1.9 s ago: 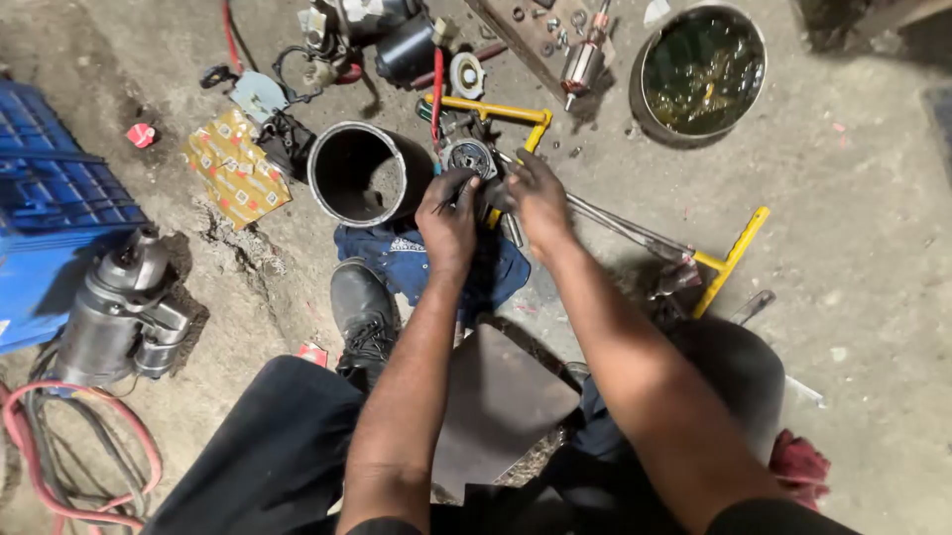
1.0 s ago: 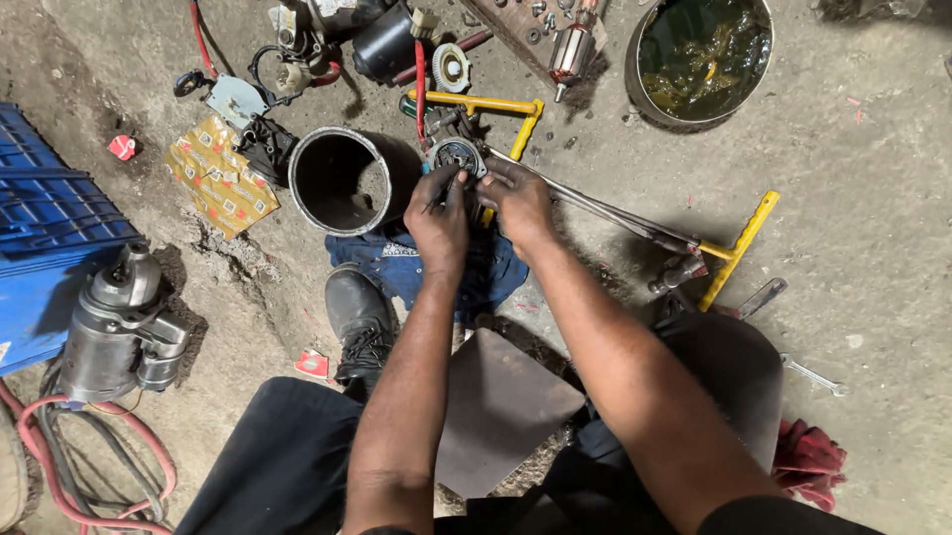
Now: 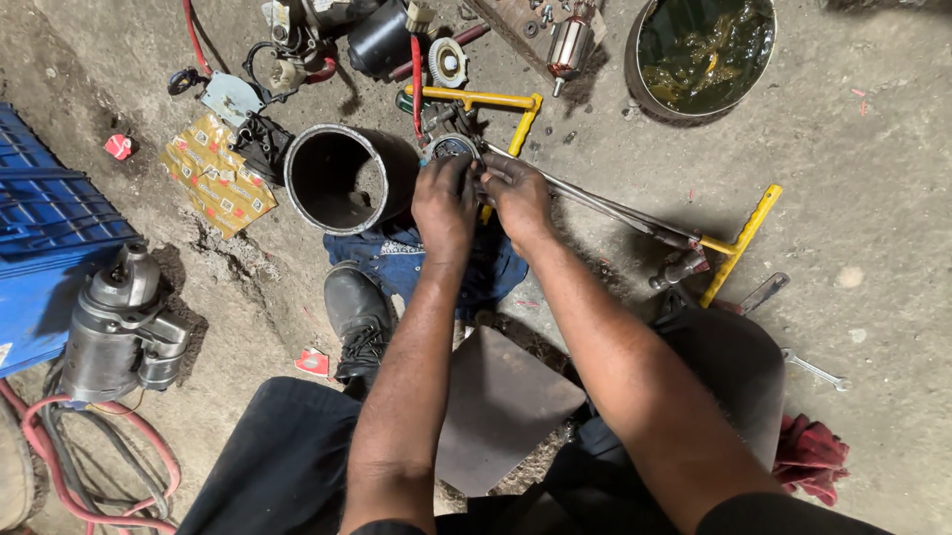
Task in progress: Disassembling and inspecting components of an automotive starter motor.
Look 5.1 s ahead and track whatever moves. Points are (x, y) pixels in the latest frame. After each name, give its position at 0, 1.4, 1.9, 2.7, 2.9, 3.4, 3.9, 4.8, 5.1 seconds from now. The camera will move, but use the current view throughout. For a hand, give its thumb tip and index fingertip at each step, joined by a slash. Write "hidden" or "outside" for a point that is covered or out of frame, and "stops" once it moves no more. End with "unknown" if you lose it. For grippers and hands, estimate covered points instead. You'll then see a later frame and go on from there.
motor housing with round brush holder and red cable: (452, 156) (456, 157) (456, 154) (435, 186) stops
left hand: (470, 171)/(464, 156) (473, 174)/(466, 159) (458, 180)/(452, 173) (477, 280)/(458, 262) (516, 292)/(508, 272) (519, 310)/(521, 314) (520, 303)/(521, 306) (568, 313)/(570, 312) (556, 290)/(556, 294)
right hand: (482, 178)/(482, 157) (484, 180)/(484, 158) (501, 164)/(502, 143) (503, 211)/(496, 204) (538, 269)/(530, 258) (840, 450)/(849, 429) (717, 436)/(723, 424) (681, 395)/(685, 354) (658, 406)/(654, 366)

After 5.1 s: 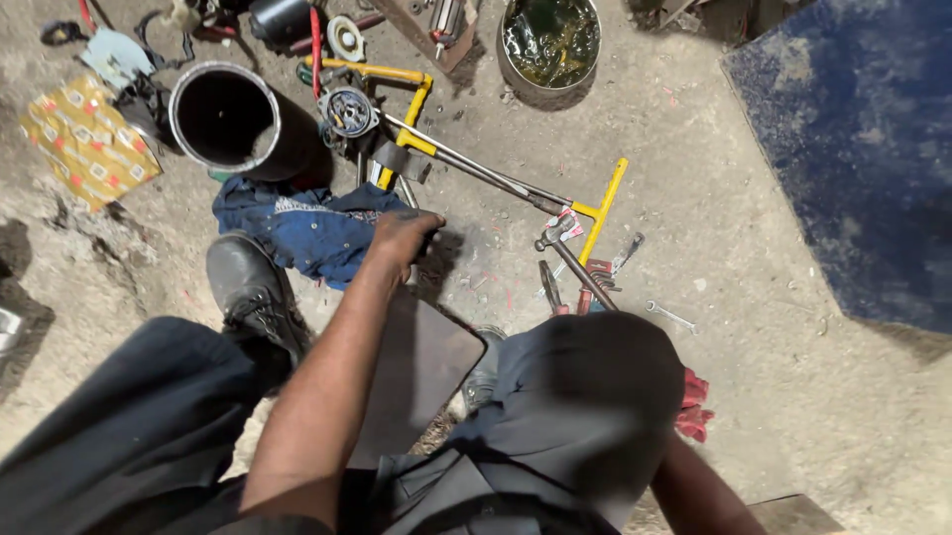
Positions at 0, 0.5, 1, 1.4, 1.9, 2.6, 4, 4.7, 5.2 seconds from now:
pliers with pink handles: (555, 297) (514, 267) (485, 285) (482, 267) (489, 245) (486, 250) (450, 270) (454, 246) (453, 245)
left hand: (439, 218)/(439, 225) (471, 233)/(469, 238) (441, 215)/(448, 218) (436, 195)/(442, 199) (448, 217)/(448, 221) (449, 227)/(440, 234) (425, 208)/(424, 209) (415, 223)/(416, 217) (416, 224)/(416, 218)
right hand: (530, 332)/(526, 301) (520, 300)/(505, 280) (495, 290)/(480, 301) (502, 297)/(500, 268) (512, 296)/(483, 265) (507, 293)/(492, 264) (432, 279)/(439, 284) (467, 294)/(449, 275) (474, 286)/(455, 261)

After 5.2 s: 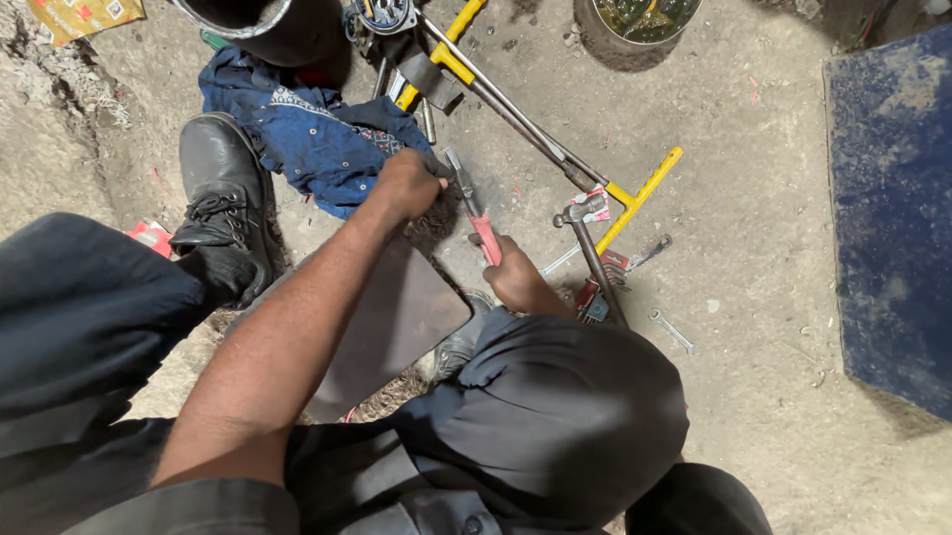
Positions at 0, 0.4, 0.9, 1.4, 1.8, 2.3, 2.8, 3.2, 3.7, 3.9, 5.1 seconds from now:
pliers with pink handles: (478, 217) (482, 208) (479, 207) (474, 210) (475, 208) (475, 199) (478, 194) (475, 184) (476, 203) (490, 218) (700, 225)
left hand: (446, 184)/(447, 176) (454, 172)/(438, 170) (455, 149)/(453, 143) (462, 156)/(461, 158) (432, 167)/(423, 162) (453, 165)/(445, 158) (455, 156)/(447, 149) (452, 144)/(445, 139) (449, 147)/(449, 148) (453, 146)/(444, 144) (485, 316)/(451, 289)
right hand: (490, 273)/(477, 238) (491, 261)/(480, 241) (467, 235)/(470, 228) (463, 241)/(468, 235) (471, 257)/(468, 254) (480, 268)/(464, 238) (487, 259)/(468, 233) (464, 222)/(465, 225) (464, 230)/(469, 229) (490, 252)/(482, 251) (667, 246)/(693, 225)

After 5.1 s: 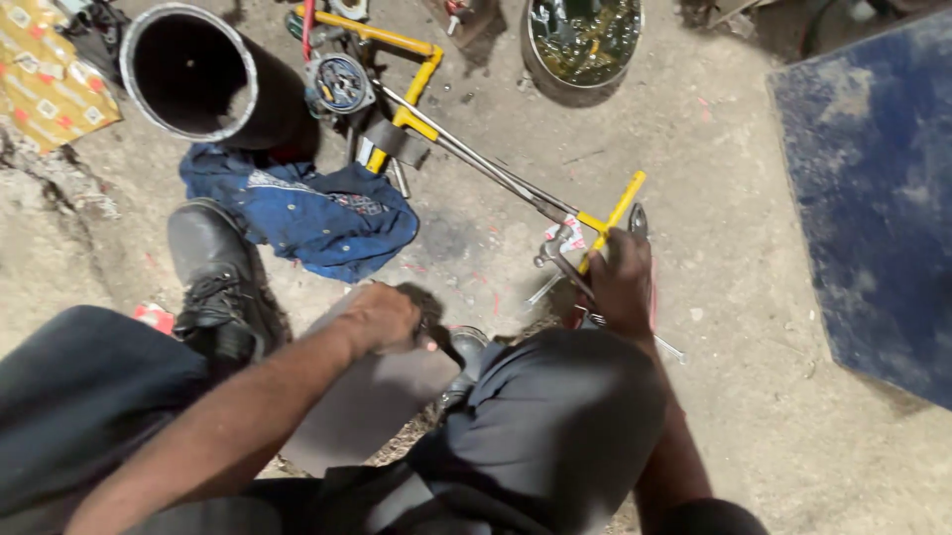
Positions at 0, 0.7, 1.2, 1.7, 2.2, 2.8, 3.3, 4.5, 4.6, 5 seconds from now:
pliers with pink handles: (637, 230) (600, 304) stops
left hand: (432, 350)/(401, 327) (400, 236)/(395, 227) (436, 188)/(444, 193) (446, 208)/(455, 209) (387, 218)/(365, 193) (356, 213)/(348, 199) (392, 225)/(367, 216) (394, 180)/(385, 178) (396, 184)/(387, 183) (412, 192)/(417, 188)
right hand: (595, 258)/(616, 234) (596, 284)/(621, 237) (580, 386)/(594, 364) (567, 438)/(585, 410) (436, 233)/(447, 213) (447, 207)/(452, 198) (455, 207)/(463, 200) (432, 179)/(443, 191) (435, 176)/(444, 188) (454, 191)/(455, 202)

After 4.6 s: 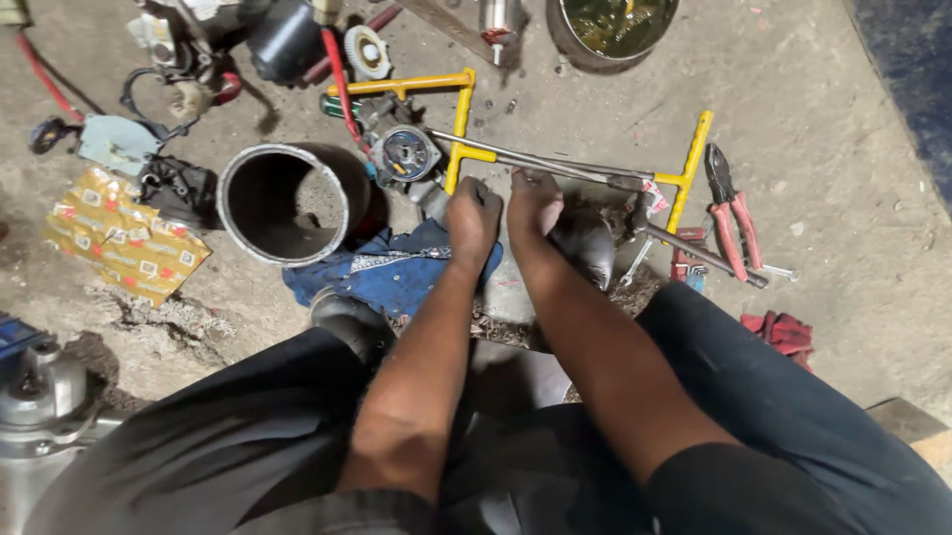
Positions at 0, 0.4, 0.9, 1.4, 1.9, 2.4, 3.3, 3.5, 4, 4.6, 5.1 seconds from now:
blue patterned cloth: (384, 273) (384, 273) (384, 273) (384, 273) (384, 273) (384, 273) (384, 273) (384, 273) (384, 273) (384, 273) (414, 303)
left hand: (489, 188)/(480, 190) (505, 190)/(505, 185) (484, 202)/(486, 197) (485, 206)/(490, 197) (500, 195)/(501, 191) (521, 175)/(521, 172) (488, 139)/(486, 140) (491, 136)/(486, 136) (513, 166)/(508, 157) (461, 215)/(463, 217) (400, 260)/(387, 251)
right hand: (516, 167)/(526, 175) (531, 174)/(535, 184) (520, 177)/(522, 185) (516, 192)/(525, 192) (506, 210)/(508, 203) (522, 181)/(534, 168) (563, 192)/(563, 191) (572, 194)/(569, 192) (518, 168)/(532, 161) (494, 239)/(492, 224) (485, 262)/(490, 247)

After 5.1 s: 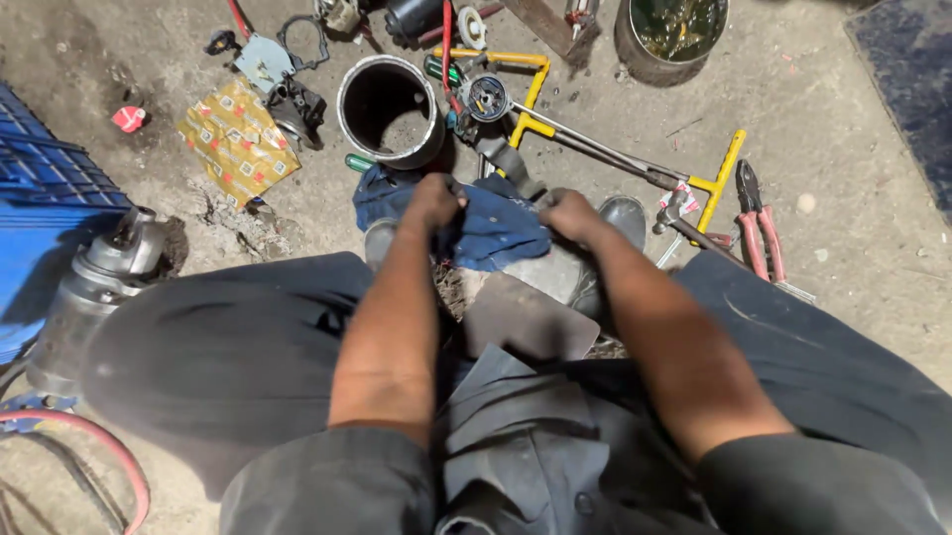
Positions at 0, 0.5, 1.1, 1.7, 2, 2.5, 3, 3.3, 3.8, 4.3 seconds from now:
motor housing with round brush holder and red cable: (485, 98) (485, 98) (485, 98) (485, 98) (485, 98) (507, 111) (509, 105) (498, 106) (502, 84) (384, 59)
left hand: (465, 201)/(456, 194) (481, 200)/(477, 196) (467, 197)/(465, 197) (484, 207)/(478, 197) (480, 198)/(466, 198) (499, 191)/(487, 184) (442, 144)/(433, 140) (445, 121)/(423, 118) (422, 104)/(409, 97) (308, 87)/(306, 49)
right hand: (538, 215)/(544, 208) (501, 235)/(488, 197) (519, 250)/(500, 244) (513, 214)/(503, 199) (525, 181)/(523, 174) (532, 124)/(533, 111) (524, 116)/(528, 97) (521, 121)/(518, 100) (541, 94)/(539, 68) (476, 40)/outside

